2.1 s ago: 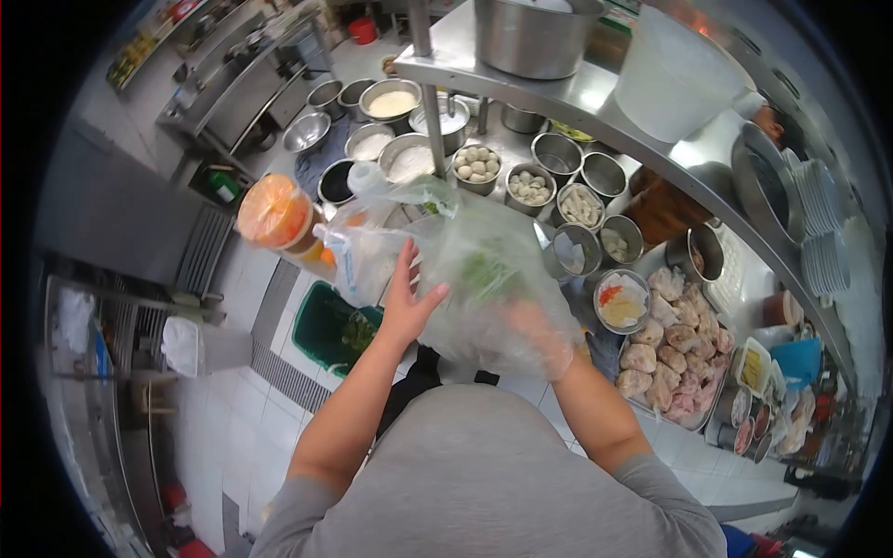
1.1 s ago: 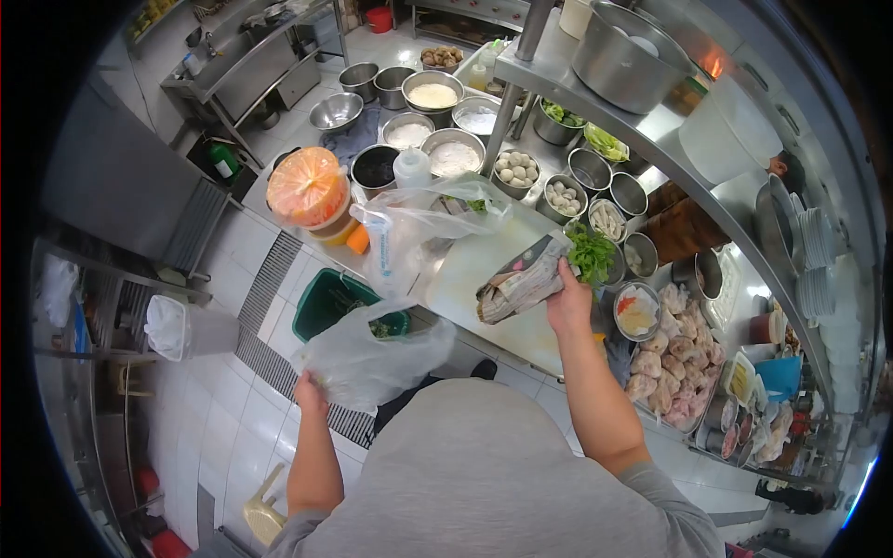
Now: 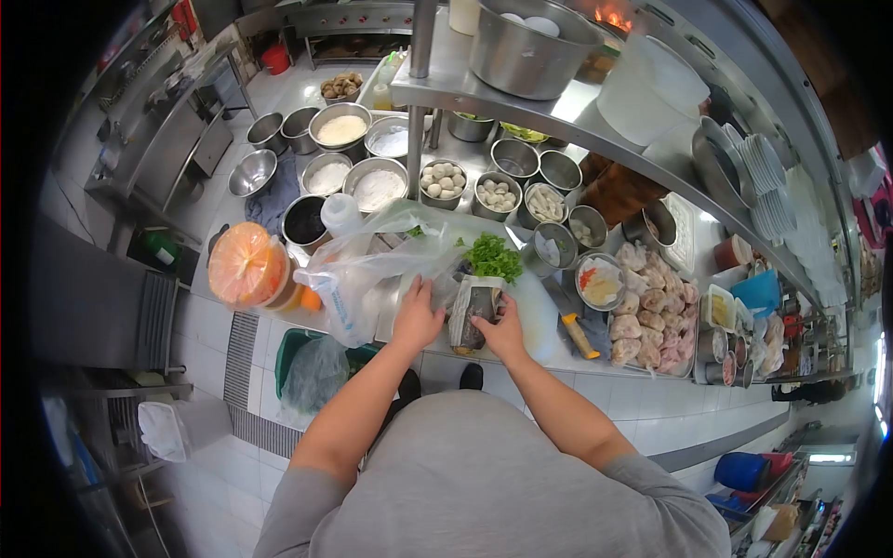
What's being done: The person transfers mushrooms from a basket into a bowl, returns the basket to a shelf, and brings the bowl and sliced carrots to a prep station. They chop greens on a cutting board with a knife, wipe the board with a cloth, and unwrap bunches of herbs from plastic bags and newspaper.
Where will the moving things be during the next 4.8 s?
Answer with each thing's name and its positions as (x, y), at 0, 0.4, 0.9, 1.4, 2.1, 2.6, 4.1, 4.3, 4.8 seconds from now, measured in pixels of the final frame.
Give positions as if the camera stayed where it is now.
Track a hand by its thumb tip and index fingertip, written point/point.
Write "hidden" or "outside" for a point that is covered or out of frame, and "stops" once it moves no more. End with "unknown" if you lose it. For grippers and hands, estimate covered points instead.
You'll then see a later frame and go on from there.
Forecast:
bunch of leafy herbs with roots: (484, 283) (454, 279) (473, 277) (482, 289) (495, 298) (494, 295) (504, 286) (503, 294) (496, 297)
newspaper sheet: (474, 314) (451, 307) (432, 303) (424, 298) (353, 296) (304, 385) hidden hidden hidden
left hand: (438, 302)/(430, 280) (426, 307)/(418, 304) (415, 320)/(416, 307) (386, 323)/(382, 288) (281, 351)/(259, 297) (260, 446)/(236, 386) (463, 327)/(463, 279) (453, 332)/(451, 279) (507, 303)/(491, 263)
right hand: (473, 316)/(503, 289) (487, 303)/(496, 284) (493, 306)/(492, 303) (501, 309)/(512, 302) (485, 317)/(525, 290) (394, 380)/(380, 326) (574, 339)/(581, 312) (572, 336)/(574, 306) (570, 347)/(572, 334)

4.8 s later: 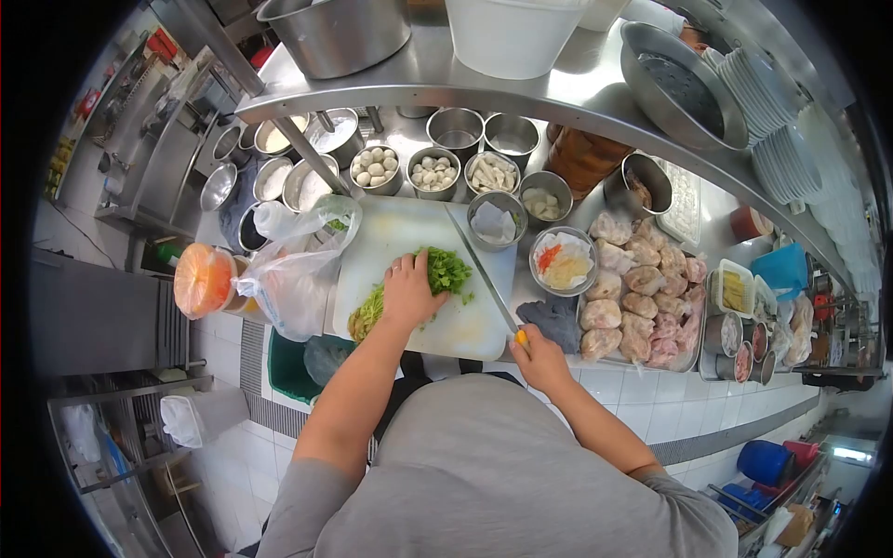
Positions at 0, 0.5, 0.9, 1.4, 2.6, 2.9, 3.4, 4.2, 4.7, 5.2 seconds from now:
bunch of leafy herbs with roots: (412, 290) (406, 290) (402, 292) (397, 296) (383, 311) (373, 315) (374, 321) (337, 359) (303, 360) (303, 360)
yellow-handled knife: (495, 296) (480, 308) (473, 300) (467, 314) (455, 312) (451, 301) (445, 316) (463, 334) (460, 355) (474, 328)
left hand: (443, 292)/(422, 250) (441, 284)/(429, 253) (441, 291)/(432, 259) (435, 295)/(419, 255) (418, 303)/(412, 270) (411, 305)/(395, 267) (413, 304)/(404, 276) (330, 368)/(323, 338) (332, 350)/(325, 336) (409, 314)/(404, 287)
right hand: (514, 343)/(521, 327) (503, 357)/(512, 352) (491, 346)/(501, 344) (489, 362)/(501, 360) (470, 352)/(483, 351) (466, 348)/(482, 347) (462, 356)/(476, 356) (498, 364)/(504, 353) (508, 366)/(507, 352) (504, 337)/(501, 314)

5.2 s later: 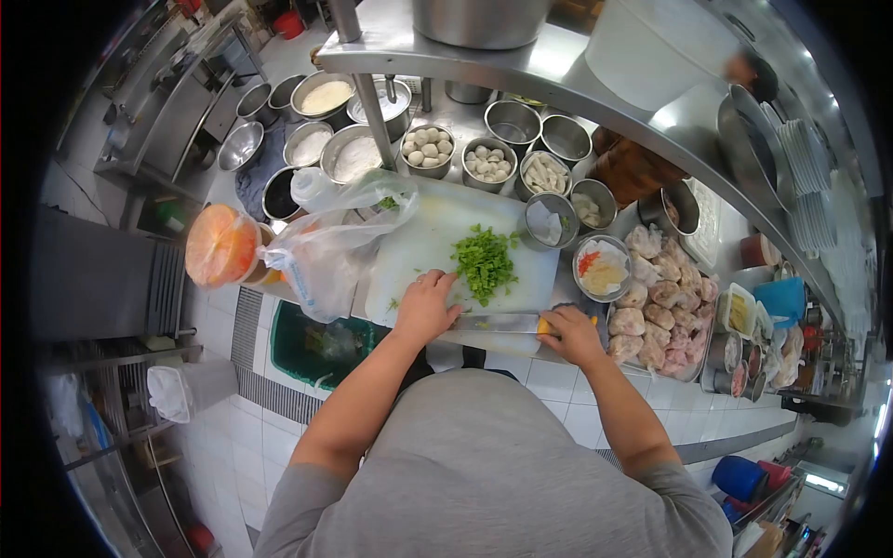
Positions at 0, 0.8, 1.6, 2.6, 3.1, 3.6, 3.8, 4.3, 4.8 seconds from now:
yellow-handled knife: (513, 324) (494, 320) stops
chopped green herbs: (484, 262) (477, 260) (481, 263) (478, 262) (476, 257) (509, 248) (559, 217) (542, 222) (553, 226)
left hand: (455, 305)/(454, 276) (367, 352)/(355, 334) (468, 254)/(469, 250) (466, 254)/(467, 248) (443, 254)/(441, 252) (347, 366)/(345, 366) (343, 400)/(343, 403) (357, 409)/(358, 410) (357, 417)/(357, 416)
right hand: (543, 335)/(544, 313) (464, 291)/(457, 245) (470, 279)/(478, 240) (470, 279)/(479, 235) (464, 280)/(465, 242) (498, 241)/(500, 234) (543, 209)/(548, 203) (546, 223)/(549, 214) (483, 281)/(482, 239)

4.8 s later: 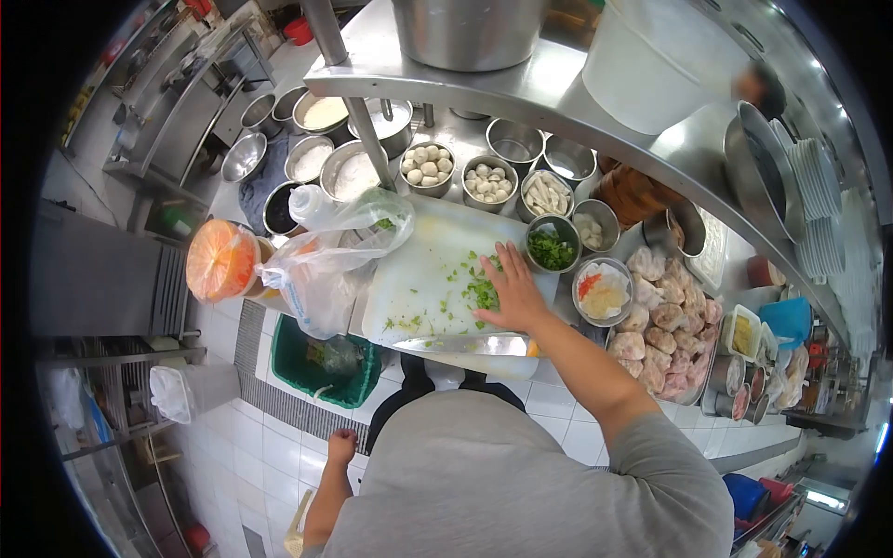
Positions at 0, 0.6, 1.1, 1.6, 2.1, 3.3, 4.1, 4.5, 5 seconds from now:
yellow-handled knife: (488, 345) (488, 345) (488, 345) (487, 347) (529, 316) (314, 414) (293, 432) (275, 401) (291, 465)
grey-blue wiping cloth: (592, 333) (592, 333) (592, 333) (592, 333) (592, 333) (592, 333) (482, 421) (261, 523) (190, 416)
left hand: (354, 429)/(354, 429) (353, 432)/(353, 430) (354, 423)/(354, 422) (353, 404)/(352, 403) (362, 400)/(360, 396) (339, 436)/(359, 440) (324, 456)/(336, 452) (329, 461)/(338, 461) (345, 516)/(341, 503)
right hand: (479, 304)/(479, 262) (479, 289)/(484, 287) (542, 242)/(551, 232) (551, 365)/(541, 335) (542, 378)/(552, 349) (335, 452)/(338, 411) (516, 352)/(505, 339) (294, 447)/(290, 427) (215, 402)/(214, 375)

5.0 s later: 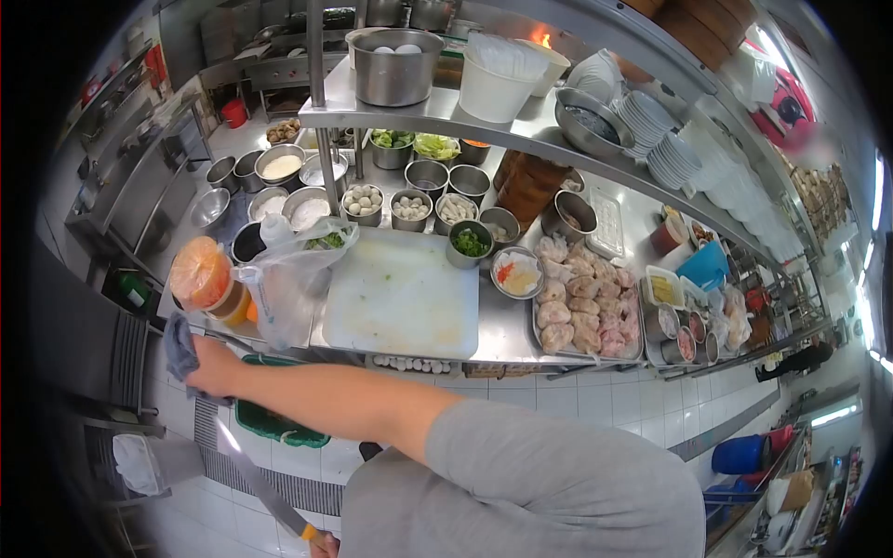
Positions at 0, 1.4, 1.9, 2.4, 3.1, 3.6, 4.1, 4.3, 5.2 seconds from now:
yellow-handled knife: (265, 491) (259, 426) (283, 473) (271, 412) (409, 253) (441, 301) (452, 291) stops
grey-blue wiping cloth: (179, 349) (357, 312) (379, 279) (399, 265) (508, 312) stops
translucent bag with blue print: (290, 283) (290, 283) (290, 283) (290, 283) (290, 283) (302, 270) (316, 286) (313, 295) (333, 313)
herb bundle tied in newspaper: (314, 251) (314, 251) (314, 251) (314, 251) (314, 251) (314, 246) (324, 256) (320, 263) (347, 284)
left hand: (330, 536)/(323, 528) (314, 466)/(316, 470) (333, 497)/(339, 501) (324, 457)/(322, 456) (383, 329)/(381, 316) (300, 265)/(303, 257) (319, 270)/(305, 259) (318, 270)/(303, 261) (334, 299)/(320, 269)
right hand: (193, 381)/(193, 359) (384, 301)/(368, 278) (361, 292)/(353, 282) (399, 269)/(400, 254) (421, 318)/(427, 295) (467, 346)/(471, 334) (417, 319)/(419, 301) (364, 296)/(371, 282) (360, 251)/(360, 254)

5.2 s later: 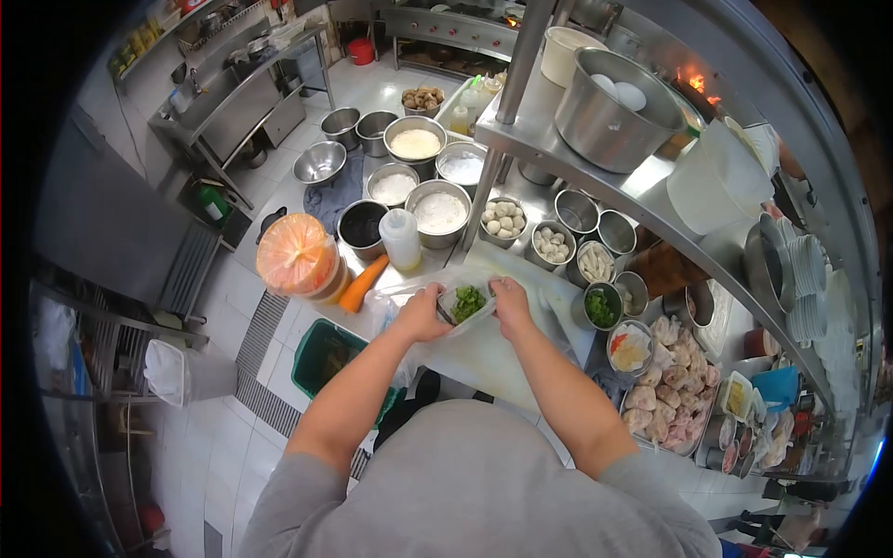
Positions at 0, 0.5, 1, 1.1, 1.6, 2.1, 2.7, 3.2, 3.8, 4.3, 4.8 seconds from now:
yellow-handled knife: (565, 349) (565, 349) (565, 349) (565, 349) (565, 349) (565, 349) (565, 349) (565, 349) (572, 364) (564, 387) (560, 403)
translucent bag with blue print: (433, 318) (424, 354) (421, 350) (428, 344) (433, 341) (436, 314) (377, 304) stops
herb bundle tied in newspaper: (462, 304) (432, 323) (430, 316) (441, 316) (432, 311) (366, 284) (442, 296) (492, 321) (488, 327) (505, 327) (507, 330)
left hand: (448, 326)/(440, 286) (417, 351)/(413, 307) (407, 339)/(397, 297) (421, 341)/(411, 301) (423, 339)/(408, 299) (388, 317)/(366, 277) (442, 314)/(430, 289) (488, 350)/(490, 335) (481, 338)/(479, 334) (511, 338)/(510, 333) (514, 332)/(514, 326)
right hand: (489, 280)/(486, 280) (496, 283)/(474, 288) (486, 287)/(469, 287) (493, 293)/(477, 292) (494, 311)/(483, 316) (483, 296)/(476, 300) (463, 324)/(466, 298) (491, 354)/(513, 330) (587, 416)/(599, 398) (578, 449)/(584, 440) (564, 458)/(570, 453)

